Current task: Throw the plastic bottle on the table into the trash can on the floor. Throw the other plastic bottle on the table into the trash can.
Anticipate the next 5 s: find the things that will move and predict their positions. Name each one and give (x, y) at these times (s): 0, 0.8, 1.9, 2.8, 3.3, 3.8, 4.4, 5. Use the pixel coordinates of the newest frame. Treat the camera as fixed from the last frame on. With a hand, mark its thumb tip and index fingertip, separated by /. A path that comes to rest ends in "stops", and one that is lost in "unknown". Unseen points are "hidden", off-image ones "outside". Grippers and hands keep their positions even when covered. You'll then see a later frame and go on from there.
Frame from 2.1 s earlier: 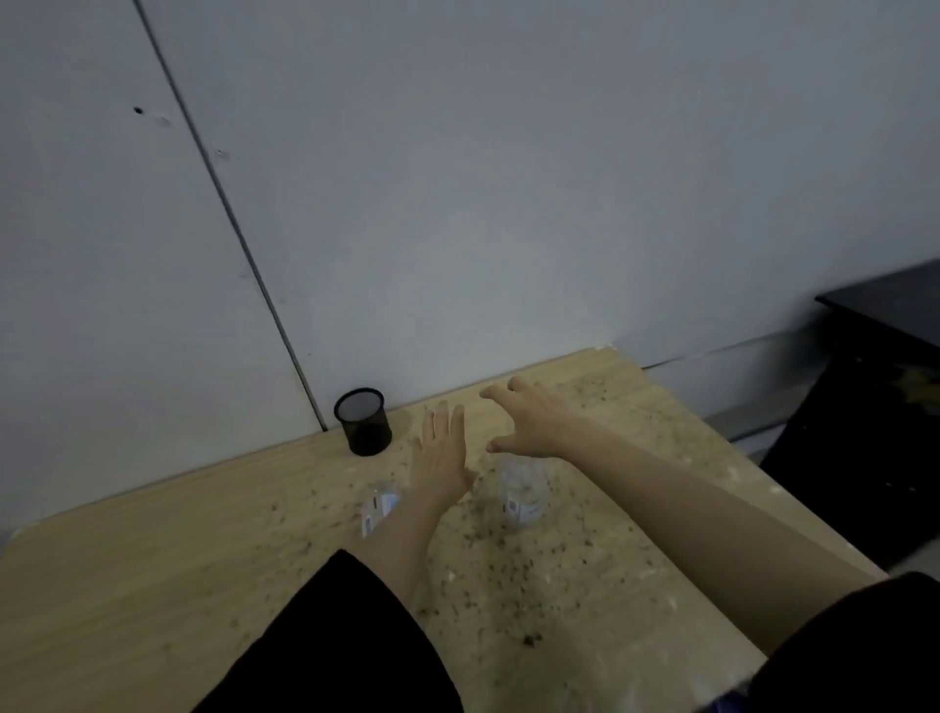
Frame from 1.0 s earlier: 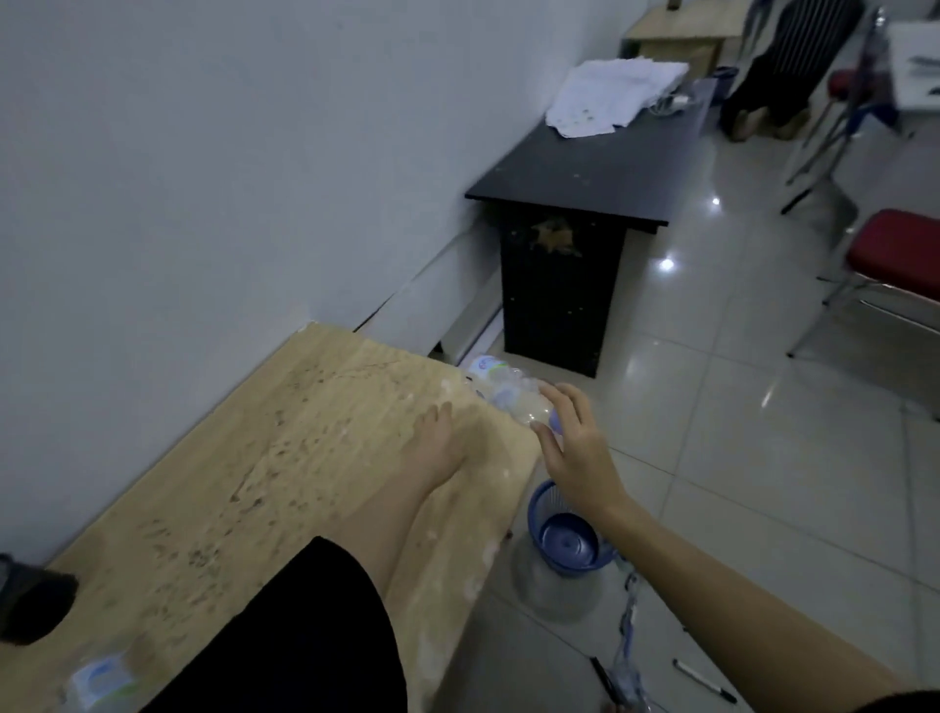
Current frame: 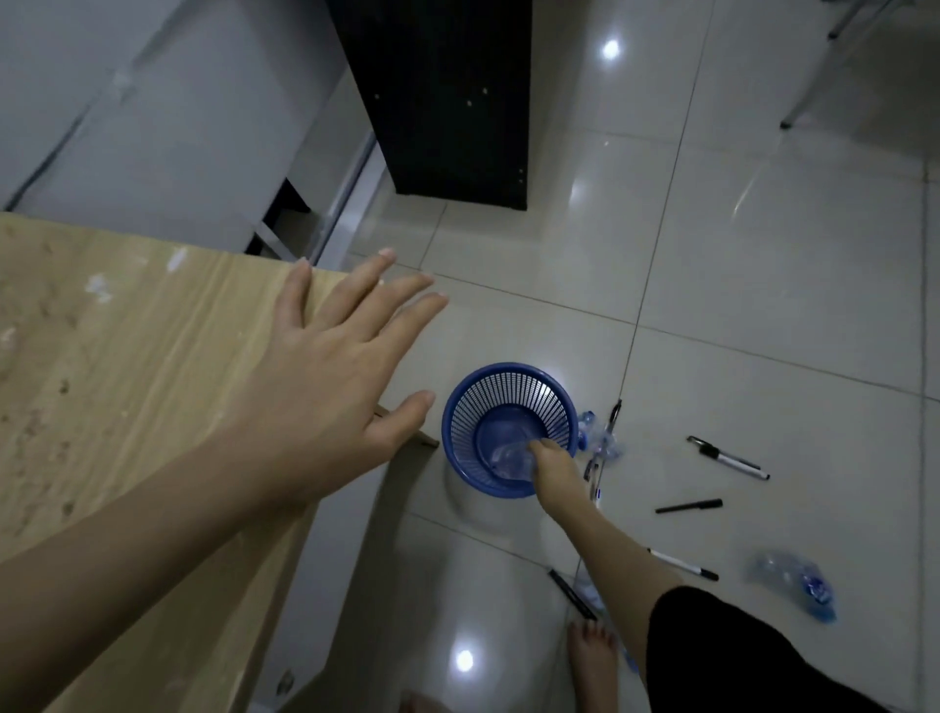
clear plastic bottle with white label: hidden hidden outside outside (546, 337) (514, 455) (528, 438) (523, 440)
left hand: (433, 388)/(434, 295) (413, 402)/(414, 281) outside outside (374, 402)/(381, 301) (435, 410)/(446, 318) (419, 401)/(435, 324) (388, 397)/(408, 314)
right hand: (539, 471)/(531, 453) (552, 446)/(537, 437) outside outside (528, 484)/(574, 390) (552, 453)/(543, 435) (537, 440)/(536, 420) (666, 462)/(642, 428)

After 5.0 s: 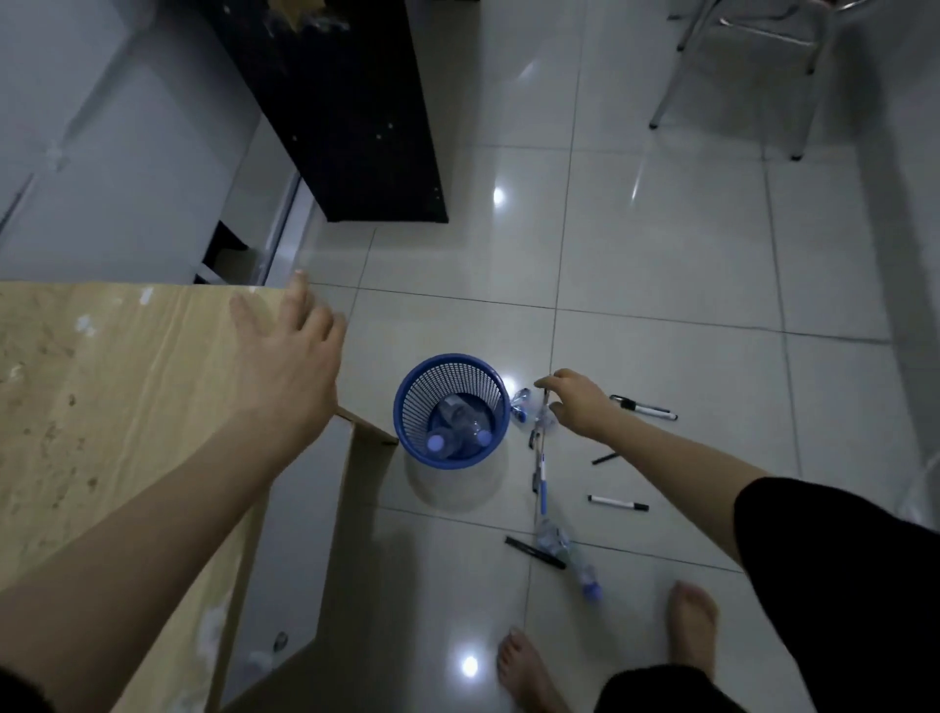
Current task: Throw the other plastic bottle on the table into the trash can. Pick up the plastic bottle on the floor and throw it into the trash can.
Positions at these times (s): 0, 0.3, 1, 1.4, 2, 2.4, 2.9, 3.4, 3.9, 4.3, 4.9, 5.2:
crushed bottle with blue label: (527, 407) (527, 407) (527, 407) (529, 416) (540, 420) (547, 398) (486, 420) (478, 425) (495, 424) stops
crushed bottle with green and white label: (567, 557) (567, 557) (567, 557) (567, 557) (578, 568) (565, 527) (495, 489) (473, 457) (468, 427) (455, 430) stops
left hand: (323, 375)/(330, 313) (522, 447)/(527, 401) (543, 478)/(515, 436) (547, 477)/(515, 434) (557, 550)/(567, 534) (551, 508)/(556, 502) (481, 463)/(491, 465) (459, 435)/(462, 431) (469, 415)/(452, 414) (595, 424)/(597, 412) (620, 489)/(619, 452) (619, 487)/(619, 451)
right hand: (559, 404)/(541, 383) (602, 426)/(587, 401) (539, 427)/(532, 404) (539, 425)/(537, 407) (547, 432)/(548, 411) (550, 412)/(555, 391) (491, 417)/(486, 397) (481, 409)/(470, 406) (512, 416)/(500, 407) (594, 429)/(586, 423) (673, 488)/(666, 469) (662, 496)/(666, 460)

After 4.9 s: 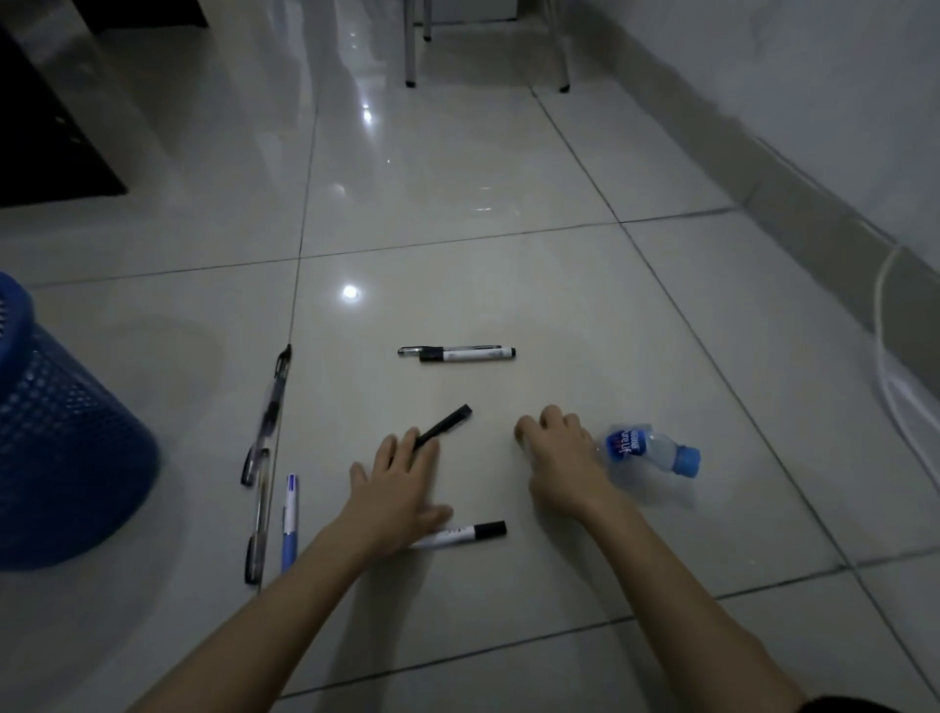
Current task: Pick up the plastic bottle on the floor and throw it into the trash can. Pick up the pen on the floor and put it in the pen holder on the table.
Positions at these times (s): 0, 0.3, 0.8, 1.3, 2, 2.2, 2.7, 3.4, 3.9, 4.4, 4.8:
crushed bottle with blue label and cap: (640, 448) (640, 448) (660, 484) (430, 416) outside outside outside stops
bunch of blue and black pens: (272, 507) (272, 507) (272, 507) (272, 507) (272, 507) (272, 507) (272, 507) (274, 476) (276, 532) outside (288, 526)
bunch of white markers and black pens: (448, 426) (448, 426) (448, 426) (448, 426) (448, 426) (448, 426) (448, 426) (428, 427) (413, 492) (409, 537) (407, 451)
left hand: (449, 507)/(433, 435) (448, 504)/(432, 433) (448, 505)/(432, 435) (286, 415)/(295, 376) outside outside (88, 373)/(69, 351) (271, 516)/(263, 497) (301, 546)/(278, 547) outside (281, 540)/(273, 530)
right hand: (543, 466)/(521, 434) (525, 487)/(514, 417) (574, 470)/(555, 459) (408, 385)/(386, 363) outside outside (95, 347)/outside (441, 444)/(418, 437) (387, 514)/(399, 500) (419, 545)/(403, 539) (410, 462)/(398, 451)

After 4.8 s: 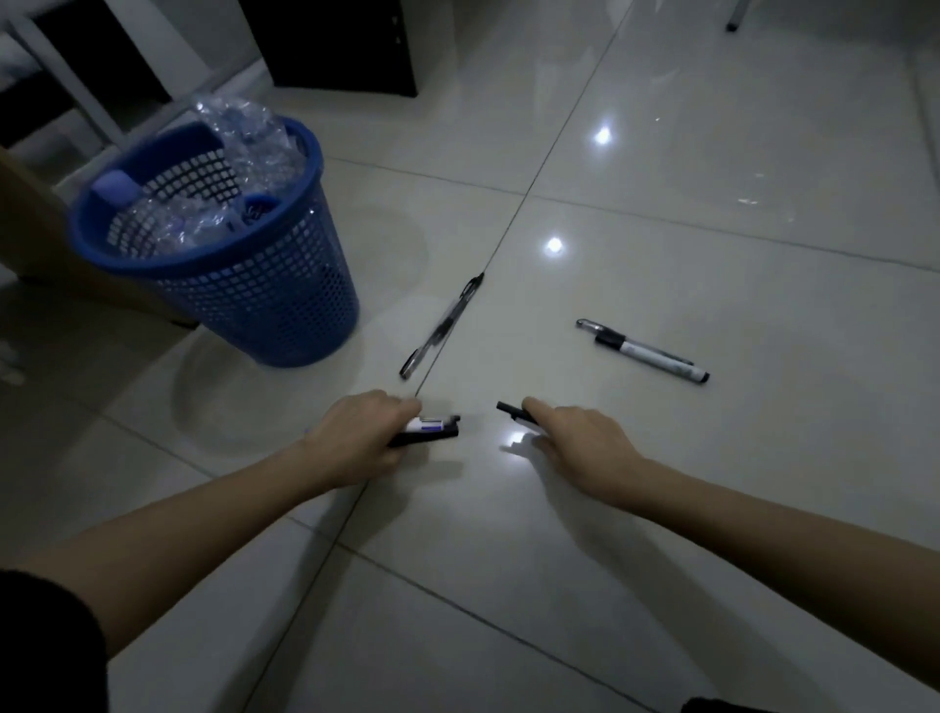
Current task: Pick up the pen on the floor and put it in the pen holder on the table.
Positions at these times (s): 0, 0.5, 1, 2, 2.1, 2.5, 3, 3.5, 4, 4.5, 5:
bunch of blue and black pens: (416, 431) (472, 307) (463, 315) (425, 258) (361, 167) hidden hidden hidden hidden hidden hidden
bunch of white markers and black pens: (540, 422) (650, 336) (650, 329) (519, 68) outside hidden hidden hidden hidden hidden hidden
left hand: (406, 437)/(404, 426) (464, 334)/(449, 309) (445, 338)/(439, 326) (441, 283)/(433, 294) (410, 203)/(393, 220) unknown
right hand: (538, 434)/(533, 418) (634, 360)/(639, 340) (622, 351)/(628, 348) (507, 249)/(520, 237) (470, 178)/(476, 150) unknown

